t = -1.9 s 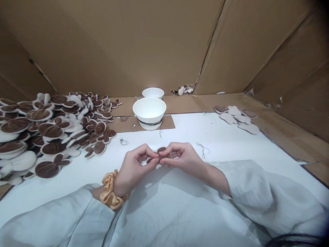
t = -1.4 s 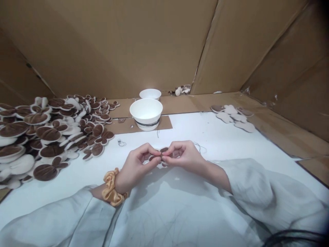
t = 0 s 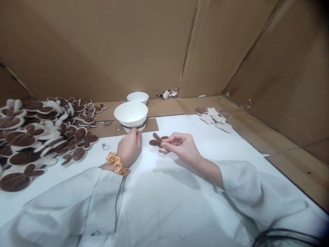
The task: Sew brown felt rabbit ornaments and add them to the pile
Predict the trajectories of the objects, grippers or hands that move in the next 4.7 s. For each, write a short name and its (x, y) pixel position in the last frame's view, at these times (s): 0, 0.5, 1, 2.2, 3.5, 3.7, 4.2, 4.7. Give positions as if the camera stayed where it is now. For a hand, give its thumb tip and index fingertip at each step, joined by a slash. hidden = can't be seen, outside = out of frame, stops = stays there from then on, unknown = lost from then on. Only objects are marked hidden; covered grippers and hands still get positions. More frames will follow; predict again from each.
small brown felt rabbit ornament: (160, 141) (138, 132) (133, 138) (133, 144) (130, 157) (127, 156) (134, 143) (128, 162)
sewing needle with thread: (138, 131) (132, 143) (128, 155) (125, 152) (128, 143) (128, 146) (132, 154) (128, 150)
left hand: (140, 134)/(140, 136) (131, 144)/(130, 152) (124, 159)/(125, 163) (125, 154)/(127, 157) (124, 145)/(126, 150) (126, 148)/(125, 152) (131, 163)/(130, 169) (125, 152)/(127, 157)
right hand: (162, 145)/(165, 145) (138, 135)/(144, 136) (133, 140)/(139, 141) (134, 149)/(137, 150) (135, 157)/(135, 163) (133, 159)/(134, 164) (138, 146)/(139, 149) (135, 162)/(134, 170)

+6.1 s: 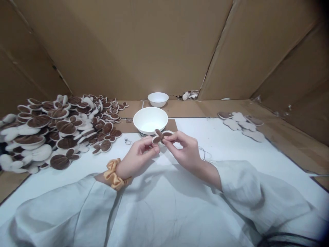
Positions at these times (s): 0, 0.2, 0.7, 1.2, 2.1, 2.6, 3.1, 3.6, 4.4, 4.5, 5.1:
small brown felt rabbit ornament: (161, 137) (161, 139) (154, 155) (165, 137) (162, 142) (171, 130) (173, 127) (165, 149) (165, 140) (167, 149) (168, 135)
sewing needle with thread: (157, 144) (157, 146) (154, 147) (159, 139) (158, 139) (165, 140) (168, 144) (161, 136) (161, 144) (162, 142) (164, 139)
left hand: (159, 147)/(157, 153) (155, 151)/(158, 154) (157, 145)/(153, 151) (166, 138)/(165, 143) (158, 142)/(156, 145) (168, 140)/(170, 143) (163, 144)/(167, 148) (159, 141)/(160, 143) (162, 145)/(165, 151) (161, 147)/(163, 153) (163, 144)/(165, 142)
right hand: (166, 142)/(167, 145) (164, 143)/(164, 146) (161, 157)/(161, 163) (169, 142)/(170, 144) (164, 151)/(161, 153) (173, 134)/(176, 135) (172, 127)/(178, 130) (168, 151)/(170, 154) (170, 141)/(174, 140) (169, 151)/(173, 148) (168, 137)/(173, 138)

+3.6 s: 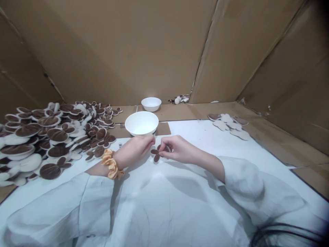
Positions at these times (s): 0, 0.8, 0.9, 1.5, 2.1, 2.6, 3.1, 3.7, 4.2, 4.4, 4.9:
small brown felt rabbit ornament: (158, 152) (158, 143) (160, 151) (161, 138) (167, 133) (173, 117) (163, 132) (158, 140) (161, 148) (162, 146) (163, 150)
sewing needle with thread: (154, 139) (154, 147) (155, 145) (158, 142) (162, 141) hidden hidden hidden hidden hidden hidden
left hand: (153, 144)/(154, 147) (155, 148)/(158, 153) (155, 150)/(157, 156) (156, 147)/(159, 145) (159, 145)/(160, 150) (165, 163)/(173, 158) (141, 137)/(144, 131) (156, 143)/(155, 142) (159, 148)/(160, 148) (160, 147)/(160, 147) (161, 152)/(163, 151)
right hand: (161, 153)/(164, 156) (162, 143)/(166, 143) (162, 153)/(166, 150) (161, 139)/(166, 140) (166, 130)/(173, 135) (178, 118)/(181, 118) (165, 137)/(167, 127) (157, 146)/(160, 140) (161, 140)/(165, 148) (163, 138)/(169, 147) (159, 145)/(166, 154)

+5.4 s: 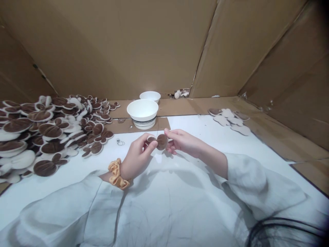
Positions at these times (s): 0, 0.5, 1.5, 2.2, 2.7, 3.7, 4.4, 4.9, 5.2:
small brown felt rabbit ornament: (159, 142) (158, 138) (155, 141) (156, 143) (155, 144) (151, 144) (152, 146) (152, 149) (152, 145)
left hand: (157, 141)/(156, 145) (157, 141)/(156, 142) (154, 140)/(152, 133) (157, 145)/(157, 143) (157, 146)/(156, 145) (154, 145)/(151, 146) (154, 145)/(148, 148) (154, 147)/(149, 150) (152, 148)/(153, 146)
right hand: (161, 129)/(162, 144) (159, 144)/(160, 140) (159, 143)/(158, 136) (160, 144)/(162, 143) (158, 147)/(163, 144) (153, 151)/(157, 153) (153, 153)/(152, 153) (151, 156)/(152, 155) (154, 150)/(156, 140)

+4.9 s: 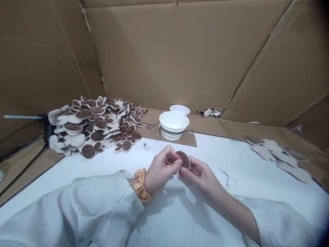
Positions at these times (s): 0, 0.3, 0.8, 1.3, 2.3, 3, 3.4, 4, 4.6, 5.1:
left hand: (183, 160)/(177, 161) (181, 160)/(180, 158) (178, 157)/(180, 150) (178, 156)/(179, 154) (176, 150)/(175, 144) (181, 161)/(179, 151) (177, 162)/(175, 150) (170, 156)/(173, 150) unknown
right hand: (180, 167)/(179, 167) (183, 163)/(185, 153) (187, 156)/(188, 153) (184, 156)/(185, 165) (183, 157)/(183, 145) (180, 165)/(180, 156) (181, 165)/(182, 164) (182, 171)/(180, 170) (214, 155)/(214, 147) unknown

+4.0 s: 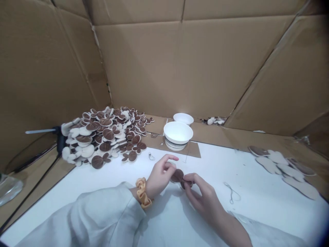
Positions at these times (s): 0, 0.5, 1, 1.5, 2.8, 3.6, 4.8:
brown felt rabbit cutout: hidden hidden hidden (288, 161) (259, 174) (175, 181) (170, 185)
bunch of felt rabbit cutouts: (283, 170) (283, 170) (283, 170) (290, 165) (266, 178) (261, 184) (261, 184)
right hand: (187, 185)/(185, 184) (218, 170)/(218, 162) unknown

